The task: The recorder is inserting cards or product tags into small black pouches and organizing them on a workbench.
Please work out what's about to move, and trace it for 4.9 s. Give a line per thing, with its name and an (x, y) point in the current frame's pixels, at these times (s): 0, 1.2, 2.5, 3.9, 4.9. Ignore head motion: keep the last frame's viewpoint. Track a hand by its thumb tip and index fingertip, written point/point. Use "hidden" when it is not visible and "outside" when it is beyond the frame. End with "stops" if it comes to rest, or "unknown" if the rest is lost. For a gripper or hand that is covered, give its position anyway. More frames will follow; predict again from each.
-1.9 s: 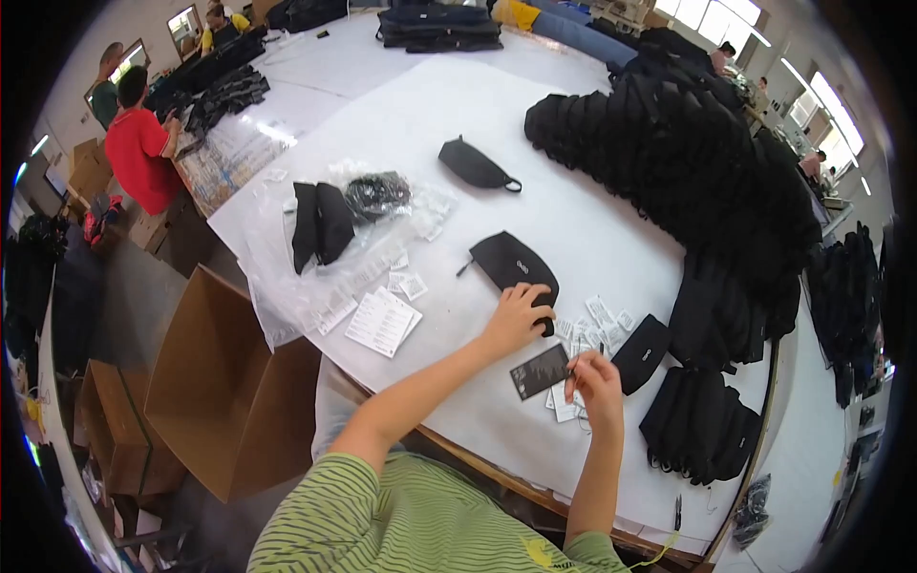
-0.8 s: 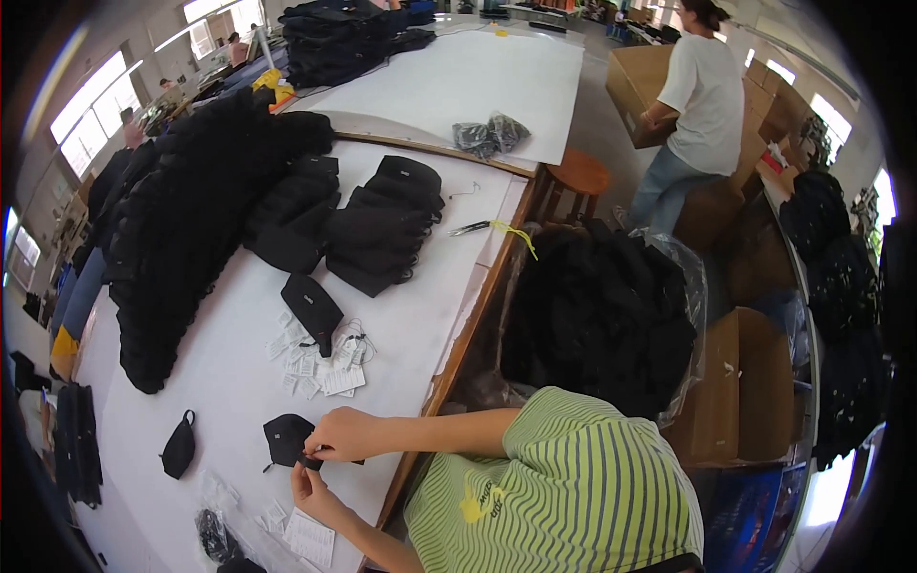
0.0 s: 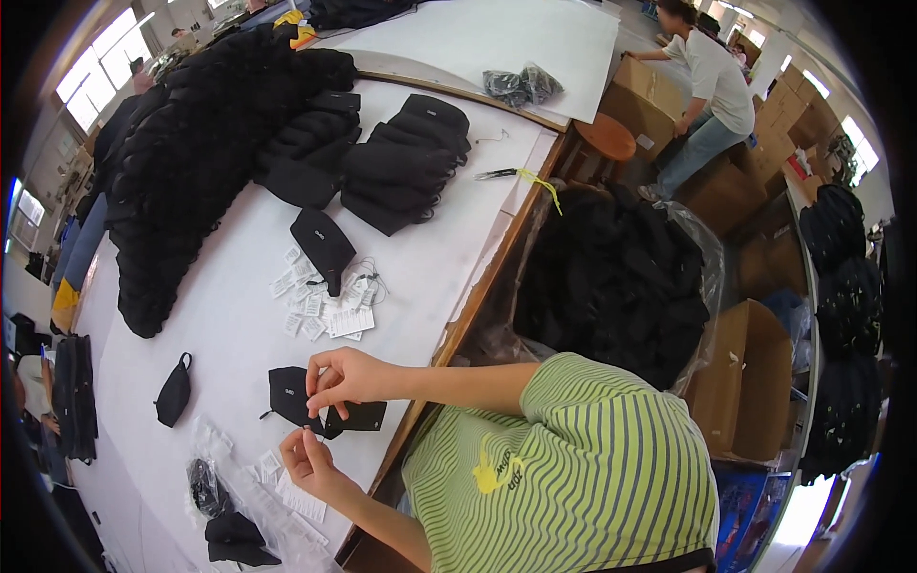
black zip pouch: (292, 394) (292, 408) (314, 391) (349, 431) (352, 464)
black and white product tag: (357, 415) (372, 424) hidden (391, 441) (413, 418)
left hand: (303, 432)/(305, 432) (356, 421)/(352, 421) (407, 402)/(399, 402) (358, 440)/(340, 440) (373, 479)/(357, 469)
right hand: (313, 406)/(316, 395) (355, 415)/(363, 408) (357, 402)/(333, 374) (353, 395)/(348, 392) (415, 427)/(391, 417)

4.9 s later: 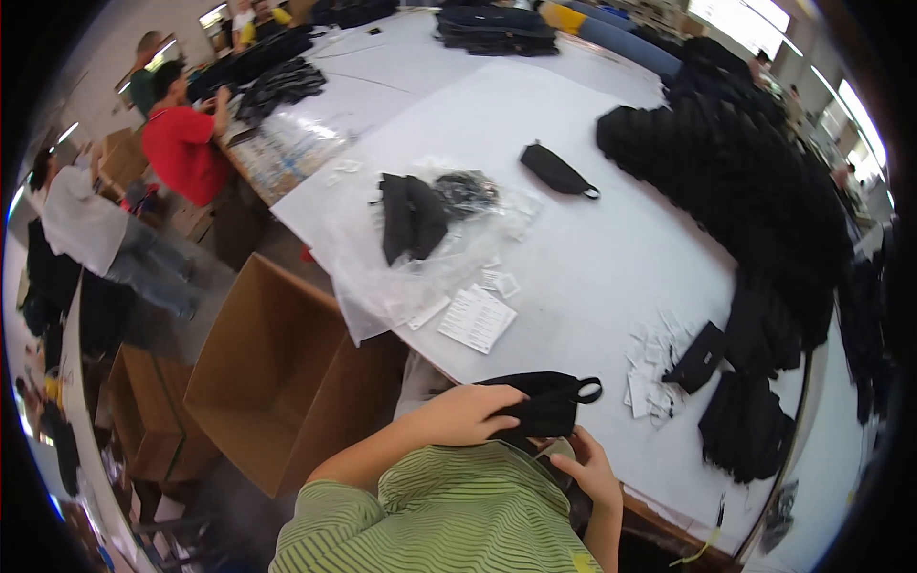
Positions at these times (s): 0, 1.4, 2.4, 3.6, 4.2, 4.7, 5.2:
black zip pouch: (533, 403) (554, 438) (546, 456) (556, 439) (533, 447) (525, 455) (526, 456)
black and white product tag: (556, 457) (618, 405) hidden hidden hidden hidden hidden
left hand: (516, 423)/(524, 404) (527, 456)/(534, 437) (631, 335)/(638, 322) (556, 432)/(554, 427) (541, 447)/(545, 442) (533, 452)/(537, 452) (537, 464)/(532, 452)
right hand: (550, 461)/(555, 432) (611, 409)/(633, 437) (570, 497)/(581, 486) (575, 453)/(581, 446) (563, 466)/(563, 451) (550, 473)/(550, 456) (547, 485)/(556, 470)

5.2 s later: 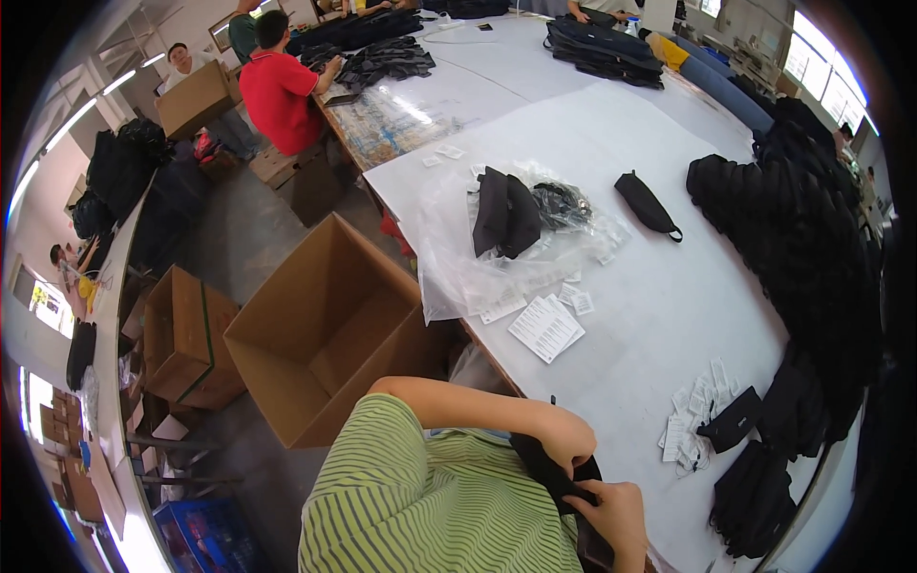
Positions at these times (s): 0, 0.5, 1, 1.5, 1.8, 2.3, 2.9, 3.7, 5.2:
black zip pouch: (556, 467) (634, 352) (566, 345) (598, 423) (595, 408) (574, 357) (610, 372) (776, 521) (772, 525)
left hand: (563, 477)/(561, 465) (566, 323)/(553, 289) (579, 349)/(583, 331) (620, 425)/(623, 409) (617, 400)/(622, 395) (586, 343)/(598, 349) (602, 357)/(618, 356) (545, 322)/(547, 306) (539, 322)/(536, 306)
right hand: (568, 500)/(580, 487) (645, 429)/(657, 404) (632, 419)/(642, 405) (692, 398)/(691, 385) (662, 411)/(670, 408) (590, 445)/(598, 439) (623, 424)/(646, 407) (779, 499)/(786, 499) (779, 453)/(776, 450)

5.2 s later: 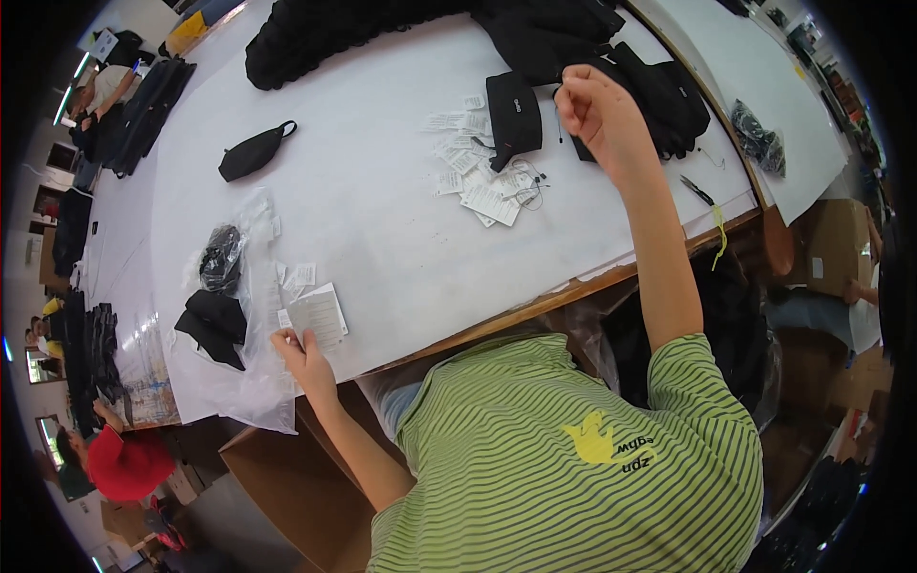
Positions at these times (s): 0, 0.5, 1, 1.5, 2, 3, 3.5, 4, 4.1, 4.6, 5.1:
black zip pouch: (254, 153) (254, 153) (254, 153) (254, 153) (248, 157) (357, 171) (364, 187) (355, 195) (346, 201) (359, 188) (361, 189)
black and white product tag: (317, 317) (403, 307) (415, 327) (414, 293) (464, 289) (466, 228) (491, 214) stops
thin black tag string: hidden (449, 298) (435, 281) (424, 266) (438, 263) (464, 257) (481, 253) stops
left hand: (312, 328)/(297, 325) (413, 295)/(405, 291) (391, 307)/(415, 301) (400, 262)/(404, 266) (290, 142)/(274, 132) (372, 218)/(365, 213) (400, 242)/(396, 233) (392, 247)/(389, 232) (387, 257)/(382, 242) (398, 253)/(395, 241) (402, 248)/(396, 237)
right hand: (565, 83)/(560, 85) (431, 283)/(434, 274) (435, 299)/(438, 291) (433, 289)/(436, 291) (479, 251)/(478, 255) (463, 223)/(460, 229) (740, 150)/(749, 147) (743, 152)/(756, 142) (745, 150)/(755, 141) (781, 168)/(781, 171) (792, 162)/(789, 163)

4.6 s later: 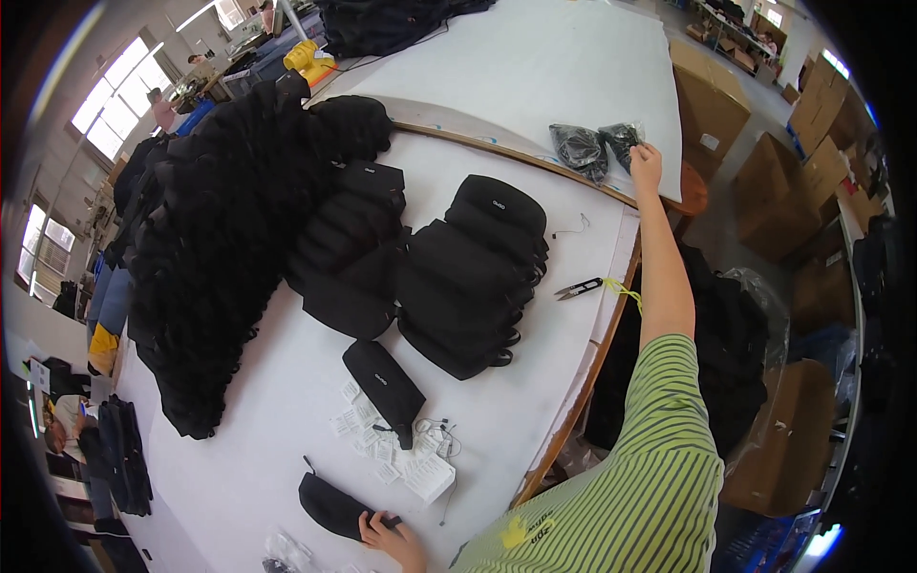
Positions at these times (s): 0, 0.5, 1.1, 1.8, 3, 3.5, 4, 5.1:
black zip pouch: (334, 506) (334, 509) (335, 506) (332, 505) outside (374, 557) (378, 564) (370, 545)
small plastic bag of black tag strings: (620, 145) (626, 146) (631, 157) (619, 171) (583, 243) stops
left hand: (396, 523)/(387, 518) (396, 517)/(386, 514) (396, 517)/(387, 512) (393, 515)/(384, 511) outside (378, 548)/(351, 536) (393, 546)/(358, 533) (410, 538)/(392, 534)
right hand: (629, 143)/(630, 143) (635, 133)/(632, 133) (606, 200)/(616, 196) (614, 176)/(608, 176) (391, 550)/(377, 548) (393, 558)/(398, 544) (381, 519)/(390, 517) (398, 523)/(411, 521)

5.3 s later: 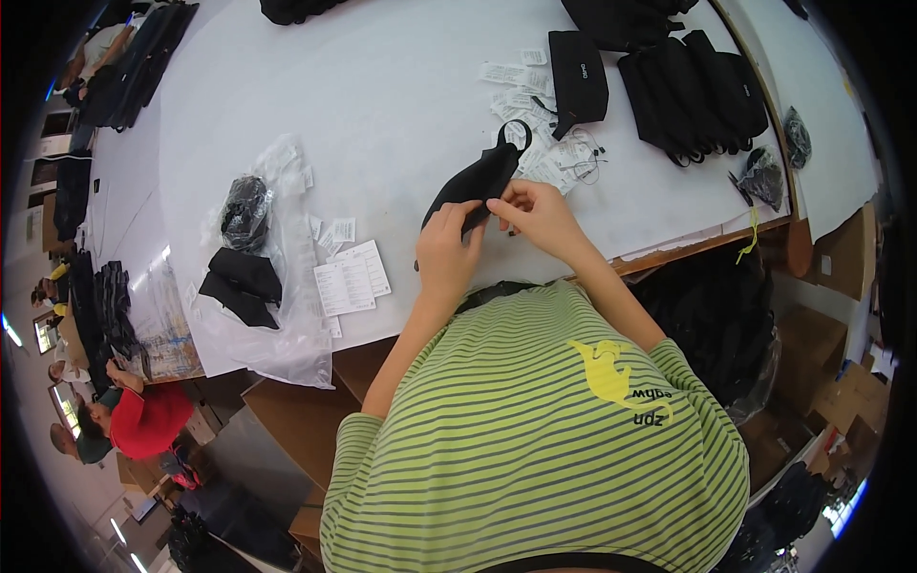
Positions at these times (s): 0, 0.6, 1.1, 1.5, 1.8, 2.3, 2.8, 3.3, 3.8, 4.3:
black zip pouch: (470, 189) (477, 203) (476, 204) (428, 189) (437, 194) (438, 198) (404, 195) stops
black and white product tag: (549, 173) (549, 173) (549, 173) (549, 173) (549, 173) (549, 173) (499, 171) (504, 185) (504, 233) (513, 232)
thin black tag string: hidden hidden hidden (595, 160) (602, 157) (605, 149) (580, 143) (533, 156) (506, 199) (484, 200)
left hand: (482, 223)/(475, 205) (483, 236)/(481, 225) (467, 224)/(452, 218) (426, 218)/(412, 207) (441, 226)/(424, 217) (432, 216)/(424, 207) (517, 187)/(500, 175) (495, 208)/(494, 200) (472, 194)/(478, 192) (467, 195)/(469, 197)
right hand: (489, 204)/(500, 212) (499, 228)/(505, 240) (533, 227)/(530, 212) (578, 186)/(587, 179) (602, 165)/(612, 162) (629, 136)/(632, 136) (585, 153)/(583, 142) (527, 171)/(522, 167) (511, 217)/(514, 206) (505, 205)/(522, 204)

